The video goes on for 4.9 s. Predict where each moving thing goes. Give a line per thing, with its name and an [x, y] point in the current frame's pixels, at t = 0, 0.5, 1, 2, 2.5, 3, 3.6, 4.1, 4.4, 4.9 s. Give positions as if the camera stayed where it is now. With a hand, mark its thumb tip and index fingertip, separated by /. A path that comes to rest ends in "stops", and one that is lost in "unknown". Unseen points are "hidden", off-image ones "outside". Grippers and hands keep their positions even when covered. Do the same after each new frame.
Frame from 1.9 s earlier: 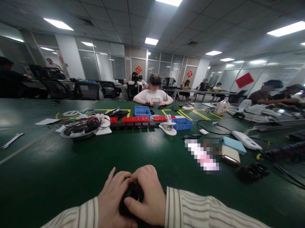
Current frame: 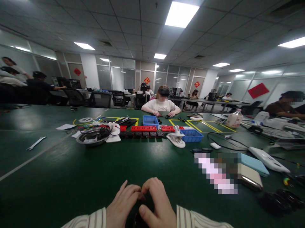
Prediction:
black threaded plastic connector body: [137, 219] [137, 219] [136, 220] [137, 223] [139, 216] [138, 223] [138, 224] [137, 226] [136, 224] [134, 221]
left hand: outside/[144, 201] outside/[142, 213] outside/[145, 201] outside/[146, 202] outside/[145, 198] outside/[145, 197] outside/[144, 217] outside/[148, 213] [140, 225]/[146, 214] outside/[146, 211]
right hand: [139, 212]/[142, 198] outside/[128, 225] [138, 218]/[135, 207] outside/[137, 209] unknown

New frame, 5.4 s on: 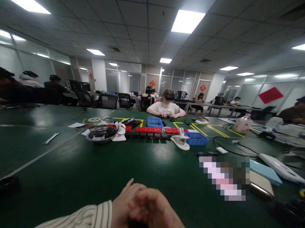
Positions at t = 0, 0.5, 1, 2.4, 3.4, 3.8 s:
right hand: [134, 226]/[129, 202] outside/[112, 207] [130, 203]/[137, 201] [136, 204]/[140, 204] [148, 197]/[141, 194] [140, 216]/[134, 208]

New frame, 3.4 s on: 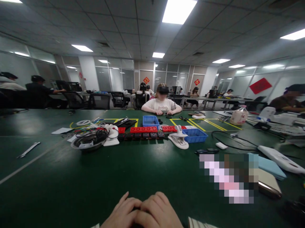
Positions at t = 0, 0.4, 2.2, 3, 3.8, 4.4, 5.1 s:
left hand: outside/[148, 219] outside/[147, 222] outside/[147, 225] outside/[149, 219] outside outside outside/[148, 226]
right hand: outside/[134, 218] outside unknown

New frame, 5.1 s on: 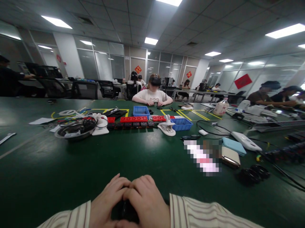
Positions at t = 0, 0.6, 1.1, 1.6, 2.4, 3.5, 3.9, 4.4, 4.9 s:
black threaded plastic connector body: [125, 211] [124, 213] [122, 214] [127, 208] hidden [121, 182] [114, 187] outside [272, 192]
black plastic ring nut: [128, 208] [126, 209] [127, 206] [129, 204] hidden [144, 169] stops
left hand: outside/[136, 196] [128, 225]/[134, 186] [127, 222]/[132, 202] outside/[135, 186] [127, 221]/[135, 194] [121, 197]/[124, 166] [108, 180]/[120, 159] [115, 177]/[122, 161] [118, 177]/[123, 161]
right hand: outside/[123, 199] [119, 226]/[117, 201] outside/[120, 206] [112, 223]/[119, 194] outside/[113, 224] [144, 173]/[143, 159] [111, 195]/[110, 182] outside/[230, 217] [262, 187]/[269, 179]

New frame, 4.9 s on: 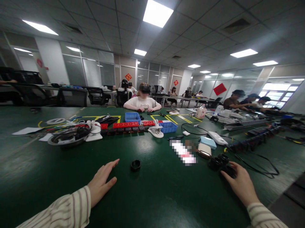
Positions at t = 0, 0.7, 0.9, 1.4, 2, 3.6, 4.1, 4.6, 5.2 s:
black plastic ring nut: [136, 166] [136, 166] [134, 163] [157, 185] [257, 175] [228, 170] stops
black plastic connector with nut: hidden hidden hidden hidden hidden outside outside outside [130, 168]
left hand: [115, 173]/[118, 160] [124, 196]/[123, 168] [124, 197]/[124, 168] [121, 196]/[124, 167] [122, 192]/[123, 168] [111, 203]/[117, 178] unknown
right hand: [222, 168]/[228, 162] [129, 171]/[131, 156] [132, 167]/[130, 160] [154, 191]/[149, 178] [247, 170]/[261, 167] [142, 185]/[138, 182] [114, 183]/[110, 187] [116, 181]/[113, 183] [134, 172]/[126, 159]

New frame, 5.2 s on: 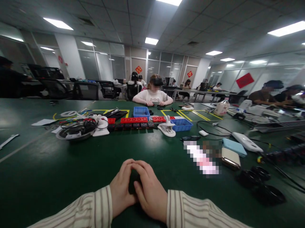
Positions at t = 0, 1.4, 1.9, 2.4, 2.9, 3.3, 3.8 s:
black plastic connector with nut: [134, 184] [128, 197] [127, 208] [125, 203] [129, 200] [124, 205] [129, 201]
left hand: [135, 188]/[138, 166] [131, 208]/[138, 189] [134, 220]/[142, 180] [131, 213]/[138, 192] [136, 220]/[139, 181] [129, 217]/[137, 196] [135, 223]/[138, 182]
right hand: [139, 184]/[130, 166] [128, 202]/[125, 193] [125, 220]/[120, 202] [132, 215]/[123, 213] [127, 203]/[128, 186] [131, 212]/[121, 206] [122, 205]/[130, 187]

